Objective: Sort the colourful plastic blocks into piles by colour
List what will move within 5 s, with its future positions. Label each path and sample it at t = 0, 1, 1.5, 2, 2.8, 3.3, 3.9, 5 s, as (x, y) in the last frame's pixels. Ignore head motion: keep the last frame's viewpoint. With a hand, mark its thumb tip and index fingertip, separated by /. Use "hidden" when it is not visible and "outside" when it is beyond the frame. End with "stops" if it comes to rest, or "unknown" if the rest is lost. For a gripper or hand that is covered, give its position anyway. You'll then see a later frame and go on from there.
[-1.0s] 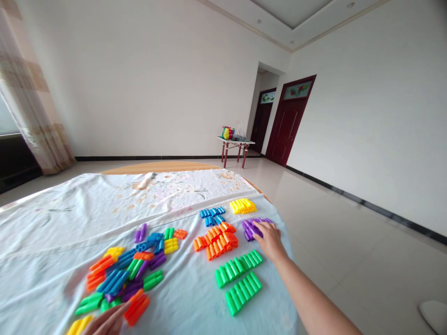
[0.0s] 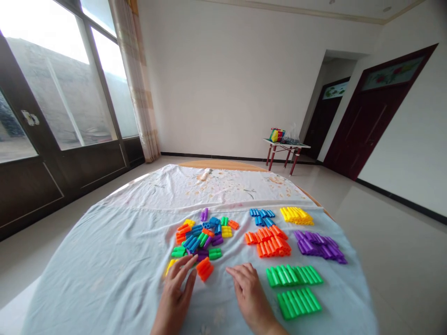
blue plastic block: hidden (213, 262) (211, 262) (228, 253) (229, 246) (261, 208) (252, 208) (254, 213)
orange plastic block: (205, 269) (205, 269) (205, 269) (205, 269) (205, 269) (205, 269) (205, 269) (217, 267)
left hand: (194, 273)/(198, 256) (189, 256)/(186, 243) (170, 250)/(172, 246) (172, 251)/(174, 248) stops
right hand: (238, 280)/(224, 269) (236, 276)/(226, 267) (204, 268)/(212, 256) (234, 253)/(231, 249) (234, 255)/(231, 240) (260, 209)/(261, 205) (251, 209)/(252, 204) (228, 261)/(222, 256)

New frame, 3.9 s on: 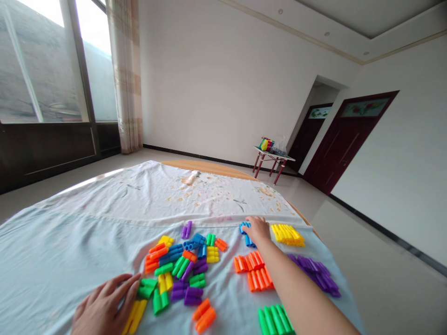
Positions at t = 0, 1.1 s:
blue plastic block: (245, 227) (251, 237)
right hand: (244, 227)/(245, 221) (216, 306)/(207, 297)

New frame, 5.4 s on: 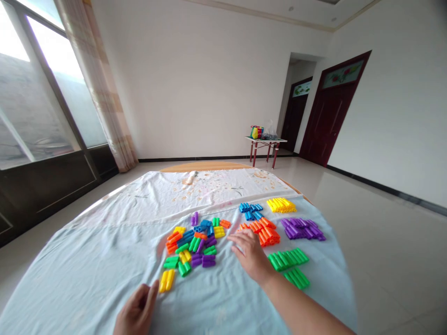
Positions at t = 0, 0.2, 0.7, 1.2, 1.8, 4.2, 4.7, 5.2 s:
yellow plastic block: (167, 281) (167, 281) (167, 280) (176, 283) (218, 299) (272, 198) (274, 198) (276, 200)
left hand: (161, 289)/(149, 309) (160, 288)/(150, 308) (169, 287)/(167, 276) (177, 293)/(178, 278) (191, 285)/(193, 269) unknown
right hand: (234, 247)/(226, 237) (231, 274)/(222, 263) (237, 280)/(225, 271) (238, 278)/(225, 270) (235, 283)/(222, 274) (268, 194)/(269, 192) unknown

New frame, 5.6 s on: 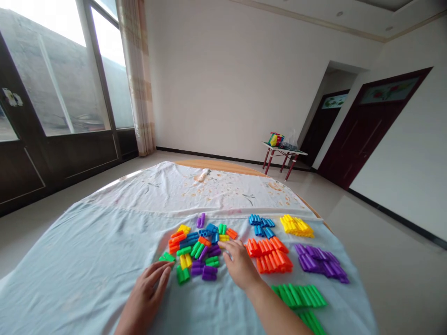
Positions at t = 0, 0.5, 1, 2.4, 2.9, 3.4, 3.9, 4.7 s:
purple plastic block: (210, 274) (211, 274) (221, 299) (289, 275) (329, 260) (329, 260) (331, 266) (331, 266)
right hand: (226, 253)/(216, 244) (211, 284)/(208, 264) (239, 317)/(218, 300) (292, 291)/(292, 274) (326, 263)/(325, 256) (327, 259)/(321, 252) (245, 287)/(235, 274) (223, 262)/(214, 248)

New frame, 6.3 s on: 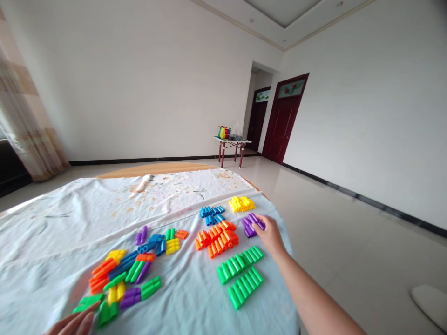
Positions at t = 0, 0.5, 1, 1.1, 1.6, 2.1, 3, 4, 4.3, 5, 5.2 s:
purple plastic block: (257, 222) (270, 227) (267, 227) (267, 227) hidden hidden hidden hidden hidden hidden hidden
green plastic block: (151, 288) (151, 288) (151, 288) (151, 288) (151, 288) (151, 288) (142, 296) (163, 330) (166, 326) (188, 292) (239, 258)
right hand: (256, 223)/(256, 215) (268, 229)/(268, 223) (247, 233)/(244, 225) (230, 247)/(224, 237) (186, 288)/(173, 282) (187, 290)/(170, 285) (147, 302)/(139, 290) outside/(150, 320) outside/(167, 312) (191, 306)/(189, 283) (237, 261)/(236, 249)

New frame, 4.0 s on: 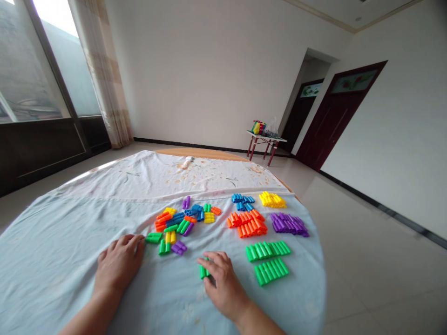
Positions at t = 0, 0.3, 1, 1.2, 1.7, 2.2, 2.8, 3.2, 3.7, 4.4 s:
green plastic block: (205, 270) (205, 269) (224, 252) (269, 241) (276, 247) (274, 248) stops
green plastic block: (154, 238) (154, 238) (154, 238) (154, 238) (154, 238) (154, 238) (154, 238) (156, 240) (156, 251) (191, 274)
left hand: (144, 242)/(145, 239) (144, 242)/(145, 239) (142, 241)/(143, 240) (142, 241)/(143, 239) (142, 241)/(142, 239) (141, 242)/(144, 239) (141, 245)/(147, 239) (155, 248)/(162, 235) (163, 253)/(166, 243) (169, 253)/(172, 244)
right hand: (209, 280)/(196, 260) (206, 281)/(206, 260) (225, 262)/(225, 246) (266, 244)/(266, 233) (274, 248)/(273, 242) (265, 247)/(258, 238) (219, 262)/(207, 255) (219, 263)/(206, 255) (218, 263)/(206, 256) (199, 279)/(200, 262)

